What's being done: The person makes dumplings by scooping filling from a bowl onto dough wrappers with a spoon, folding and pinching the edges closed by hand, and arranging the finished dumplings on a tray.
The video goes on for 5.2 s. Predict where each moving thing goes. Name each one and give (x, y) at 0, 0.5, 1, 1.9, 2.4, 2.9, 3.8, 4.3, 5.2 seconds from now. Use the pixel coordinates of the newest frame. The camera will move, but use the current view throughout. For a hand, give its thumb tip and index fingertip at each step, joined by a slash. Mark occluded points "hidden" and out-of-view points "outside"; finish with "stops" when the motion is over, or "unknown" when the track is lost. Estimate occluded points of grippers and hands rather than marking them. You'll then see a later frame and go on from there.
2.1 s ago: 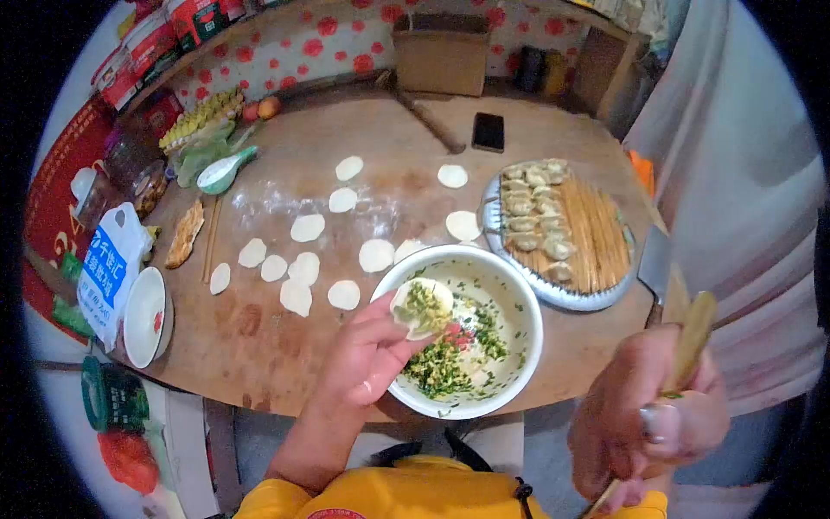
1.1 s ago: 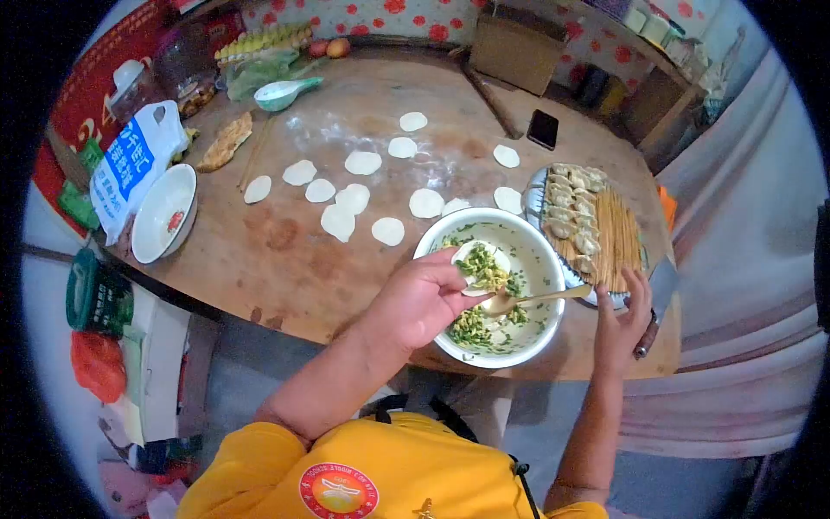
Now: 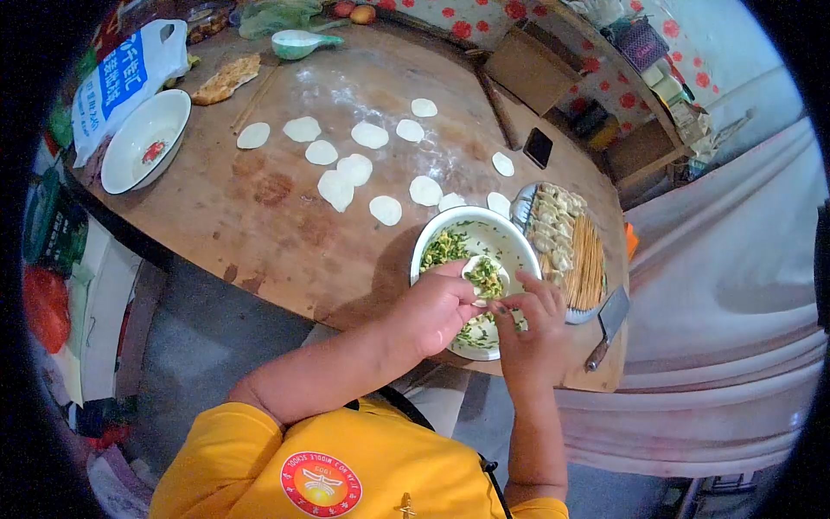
dumpling wrapper with filling: (485, 279) (481, 276) (485, 279) (492, 265) (497, 268) (491, 260) (487, 325) (523, 361) (527, 409)
left hand: (476, 294)/(488, 261) (481, 300)/(492, 263) (480, 278)/(496, 257) (461, 237)/(493, 236) (489, 254)/(520, 251) (461, 230)/(493, 230) (479, 292)/(507, 292) (522, 381)/(538, 351) (522, 429)/(540, 367)
right hand: (501, 309)/(512, 304) (497, 297)/(503, 292) (510, 292)/(521, 271) (516, 261)/(518, 237) (511, 254)/(515, 230) (538, 262)/(545, 246) (491, 356)/(506, 339) (513, 383)/(517, 375) (537, 435)/(541, 391)

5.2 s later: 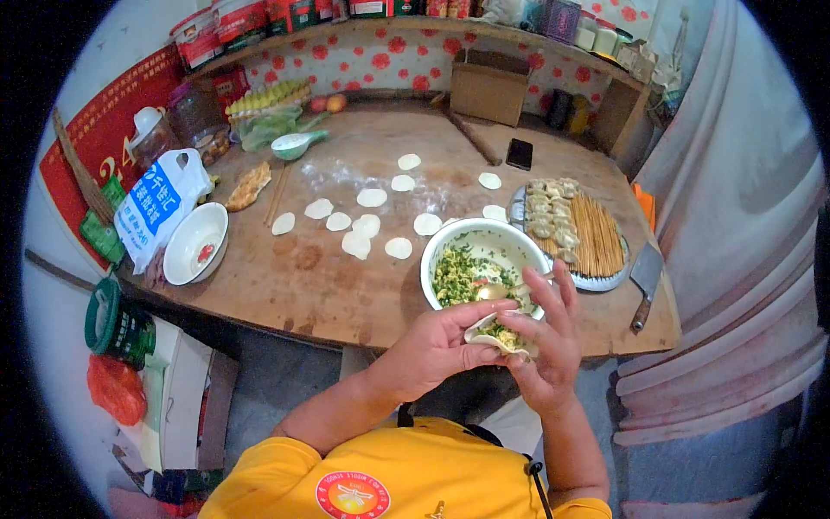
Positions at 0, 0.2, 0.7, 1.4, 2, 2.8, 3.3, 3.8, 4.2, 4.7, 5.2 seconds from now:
dumpling wrapper with filling: (499, 335) (495, 333) (492, 343) (491, 342) (495, 345) (509, 361) (500, 354) (492, 355) (498, 351) (508, 354) (502, 381)
left hand: (497, 352)/(509, 302) (496, 348)/(509, 304) (501, 352)/(513, 327) (495, 348)/(496, 310) (488, 350)/(493, 325) (497, 363)/(507, 339) (481, 348)/(479, 338) (475, 362)/(481, 336) (492, 358)/(501, 338) (502, 356)/(506, 350) (488, 368)/(492, 366)
right hand: (510, 352)/(506, 316) (512, 345)/(503, 319) (513, 346)/(508, 337) (512, 345)/(521, 334) (522, 351)/(527, 341) (517, 365)/(527, 345) (497, 362)/(502, 353) (514, 359)/(524, 350) (514, 354)/(518, 342) (524, 358)/(530, 350) (519, 378)/(524, 372)

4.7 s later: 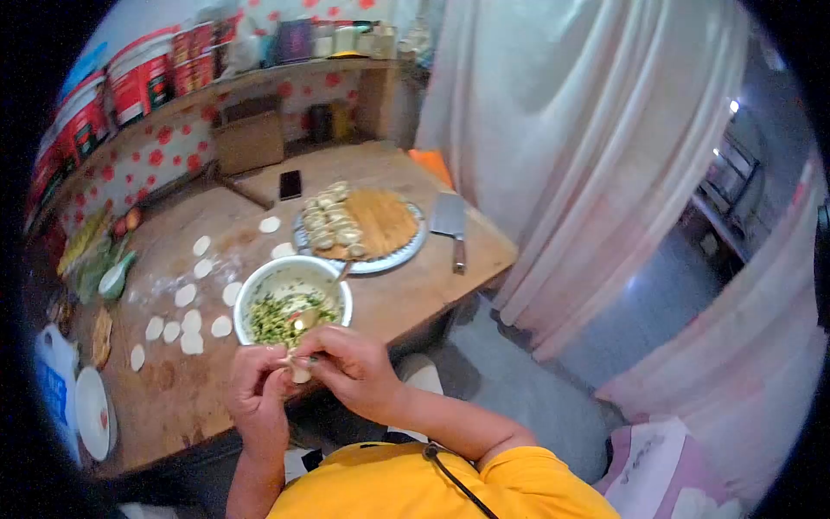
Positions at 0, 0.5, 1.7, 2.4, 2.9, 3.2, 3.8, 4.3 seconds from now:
dumpling wrapper with filling: (297, 366) (304, 389) (270, 352) (394, 262) (349, 196) (342, 198) (334, 199) (334, 199)
left hand: (290, 370)/(289, 364) (287, 385)/(288, 382) (267, 365)/(232, 329) (391, 400)/(397, 385) (391, 402)/(388, 400) (388, 400)/(385, 397) (391, 410)/(394, 404) (145, 368)/(144, 368)
right hand: (306, 362)/(305, 354) (310, 380)/(304, 374) (301, 346)/(293, 318) (403, 259)/(403, 259) (352, 192)/(354, 187) (347, 196)/(347, 193) (387, 261)/(385, 263) (395, 282)/(392, 283)

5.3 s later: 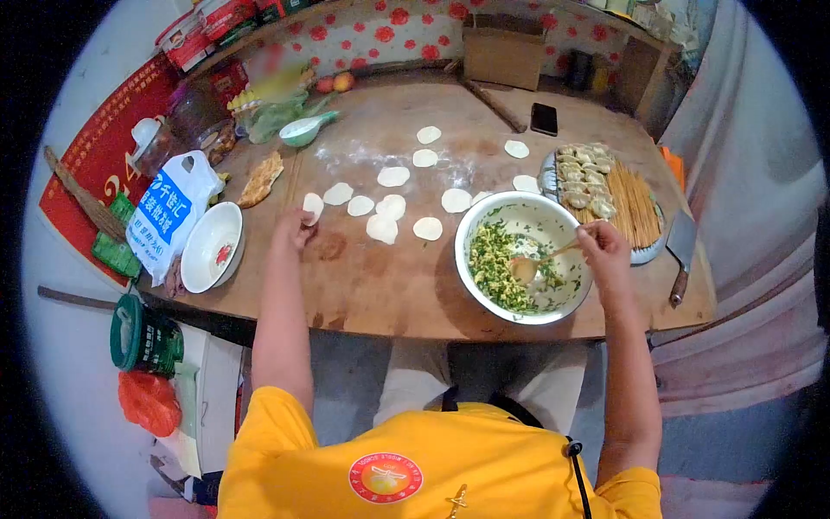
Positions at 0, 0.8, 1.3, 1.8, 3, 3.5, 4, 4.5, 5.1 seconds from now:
gold metal spoon: (551, 256) (535, 246) (540, 246) (585, 244) (569, 269) (554, 256) stops
dumpling wrapper: (313, 208) (393, 247) (446, 247) (522, 245) (501, 252) (515, 286) (528, 259) (537, 236) (538, 241)
left hand: (311, 216)/(311, 209) (382, 239)/(389, 229) (443, 240)/(452, 234) (513, 239)/(519, 229) (491, 246)/(503, 230) (502, 272)/(521, 264) (523, 252)/(534, 248) (531, 236)/(541, 225) (536, 238)/(548, 229)
right hand: (584, 230)/(584, 228) (549, 231)/(545, 239) (573, 230)/(568, 237) (625, 240)/(618, 247) (598, 251)/(593, 260) (547, 308)/(547, 288) (542, 284)/(538, 272) (545, 249)/(548, 241) (550, 244)/(550, 233)

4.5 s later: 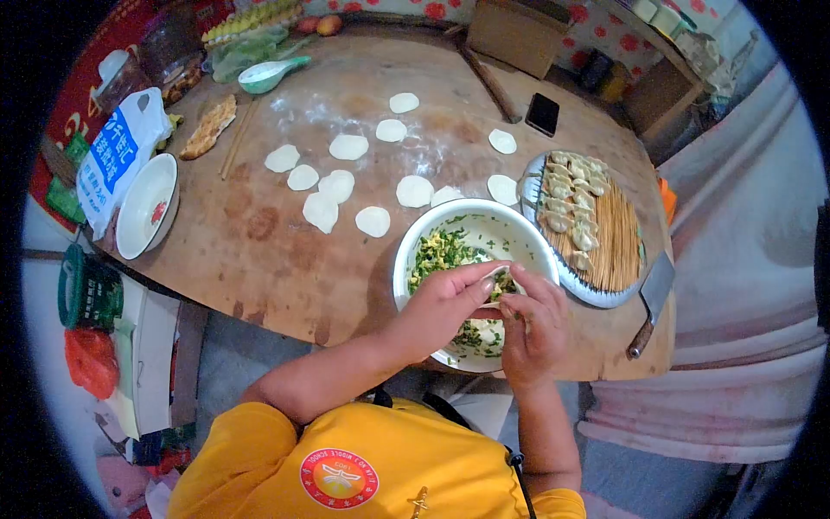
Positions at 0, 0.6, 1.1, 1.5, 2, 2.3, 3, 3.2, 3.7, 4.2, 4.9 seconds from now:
dumpling wrapper: (499, 284) (498, 295) (494, 298) (514, 290) (525, 282) (537, 287) (543, 294) (542, 301) (546, 310) (514, 284) (537, 296)
left hand: (491, 283)/(508, 265) (497, 290)/(516, 276) (490, 297)/(496, 240) (509, 303)/(513, 263) (507, 298)/(519, 262) (523, 304)/(534, 266) (533, 313)/(544, 277) (526, 319)/(543, 291) (531, 322)/(550, 307) (513, 300)/(506, 227) (534, 318)/(539, 275)
right hand: (505, 301)/(511, 296) (513, 299)/(517, 291) (517, 296)/(522, 275) (532, 292)/(538, 291) (562, 311)/(573, 277) (549, 314)/(567, 286) (558, 313)/(564, 302) (556, 314)/(563, 307) (557, 317)/(568, 304) (535, 299)/(541, 283) (550, 307)/(556, 289)

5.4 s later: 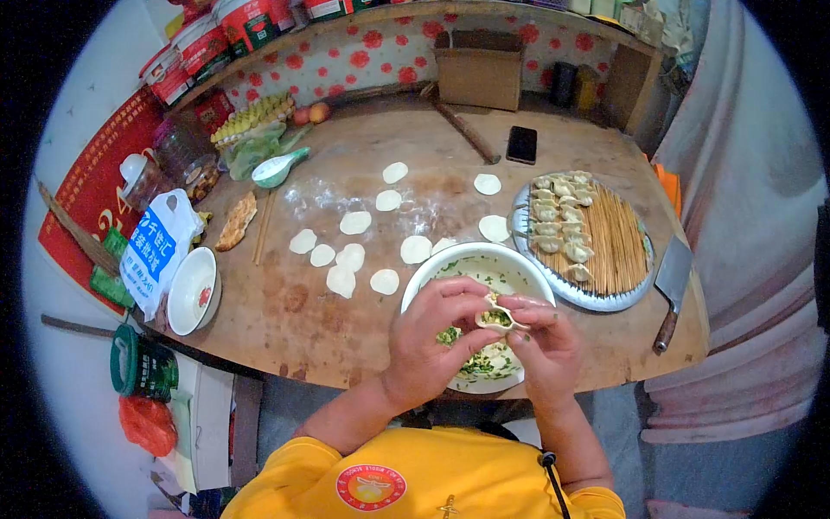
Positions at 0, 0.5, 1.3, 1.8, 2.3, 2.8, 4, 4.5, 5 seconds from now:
dumpling wrapper: (497, 315) (497, 317) (495, 311) (493, 332) (494, 331) (496, 333) (503, 294) (610, 225) (589, 209)
left hand: (491, 335)/(488, 306) (496, 335)/(494, 319) (471, 312)/(471, 293) (485, 347)/(492, 324) (485, 328)/(485, 314) (484, 324)/(486, 318) (495, 306)/(495, 281) (382, 300)/(382, 282) (352, 319)/(355, 307)
right hand: (506, 335)/(512, 317) (506, 338)/(513, 328) (511, 321)/(516, 307) (513, 347)/(507, 330) (506, 328)/(507, 318) (506, 332)/(508, 319) (527, 298)/(535, 271) (612, 227)/(612, 221) (592, 210)/(593, 204)

